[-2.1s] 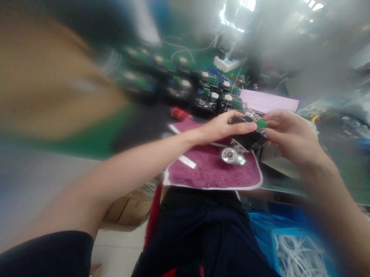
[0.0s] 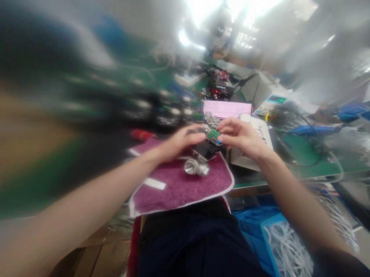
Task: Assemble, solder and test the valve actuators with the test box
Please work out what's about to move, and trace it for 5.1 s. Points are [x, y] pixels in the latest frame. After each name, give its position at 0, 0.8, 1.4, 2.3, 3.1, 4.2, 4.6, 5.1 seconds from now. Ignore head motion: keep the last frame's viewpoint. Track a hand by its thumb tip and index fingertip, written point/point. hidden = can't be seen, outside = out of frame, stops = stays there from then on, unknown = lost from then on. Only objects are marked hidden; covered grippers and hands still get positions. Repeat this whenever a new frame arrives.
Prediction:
left hand: [204, 136]/[211, 132] [207, 135]/[210, 138] [204, 136]/[213, 142] [202, 140]/[212, 141] [200, 142]/[210, 142] [201, 140]/[208, 145] [202, 141]/[212, 140] [201, 140]/[213, 141]

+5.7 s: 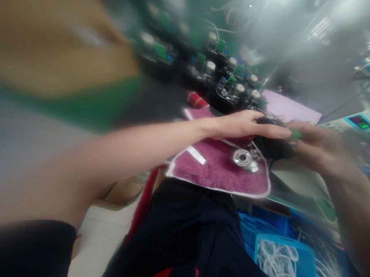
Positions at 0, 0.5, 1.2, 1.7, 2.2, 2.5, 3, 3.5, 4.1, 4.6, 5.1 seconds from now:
left hand: [293, 136]/[279, 141] [294, 136]/[280, 141] [297, 137]/[280, 142] [295, 137]/[280, 141] [295, 137]/[282, 141] [294, 136]/[285, 141] [289, 138]/[285, 141] [292, 135]/[287, 142] stops

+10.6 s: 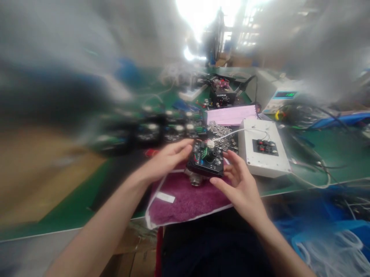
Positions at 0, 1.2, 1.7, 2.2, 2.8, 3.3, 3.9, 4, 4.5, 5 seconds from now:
black valve actuator with green terminals and metal valve: [206, 161] [194, 175] [189, 177] [189, 180] [184, 178] stops
left hand: [195, 146]/[203, 141] [190, 209]/[196, 151] [191, 201]/[179, 157] [181, 201]/[178, 153] [196, 198]/[173, 153] [195, 203]/[178, 152] [193, 202]/[176, 153] [192, 200]/[175, 153] [191, 197]/[174, 154] [191, 204]/[175, 154]
right hand: [213, 180]/[225, 154] [189, 233]/[198, 204] [185, 240]/[180, 210] [274, 172]/[270, 177] [269, 128]/[268, 126] [270, 132]/[271, 129] [270, 130]/[269, 126] stops

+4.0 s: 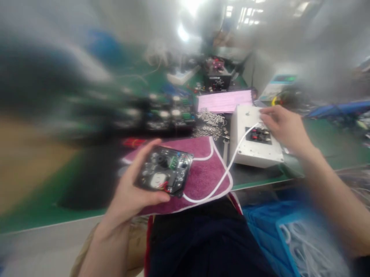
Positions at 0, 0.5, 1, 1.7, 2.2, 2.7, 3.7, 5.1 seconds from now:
black valve actuator with green terminals and metal valve: [164, 171] [166, 171] [167, 171] [168, 171] [174, 171] [167, 157] [167, 152] [166, 150]
left hand: [174, 194]/[157, 143] [174, 192]/[157, 143] [173, 199]/[158, 144] [173, 200]/[159, 142] [199, 190]/[143, 166] [176, 168]/[147, 144] [172, 160]/[152, 140] [171, 158]/[152, 139]

